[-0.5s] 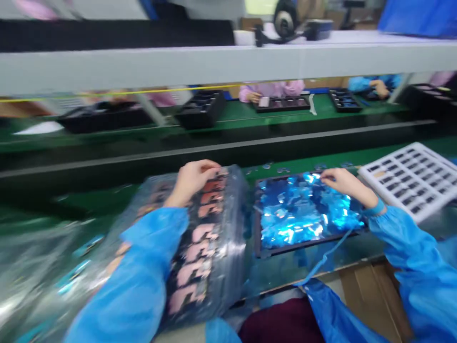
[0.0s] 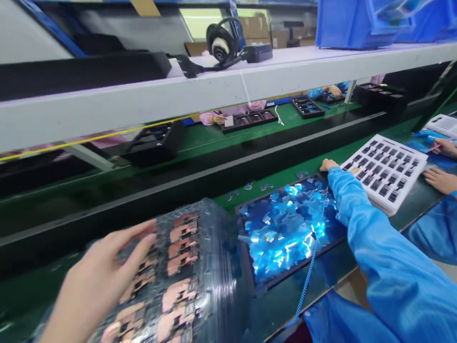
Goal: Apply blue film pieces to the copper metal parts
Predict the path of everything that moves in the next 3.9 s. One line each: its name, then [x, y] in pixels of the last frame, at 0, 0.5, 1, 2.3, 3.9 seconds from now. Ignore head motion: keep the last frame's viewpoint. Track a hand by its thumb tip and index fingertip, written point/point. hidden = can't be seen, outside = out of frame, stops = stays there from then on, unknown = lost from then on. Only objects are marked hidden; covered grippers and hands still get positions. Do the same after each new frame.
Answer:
small blue film piece: hidden [311, 150] [231, 271] hidden hidden
copper metal part: hidden hidden hidden [220, 279] [269, 176]
right hand: [314, 167]/[318, 162] [304, 154]/[314, 141] [235, 288]/[219, 270] [274, 267]/[266, 279] [272, 188]/[261, 161]

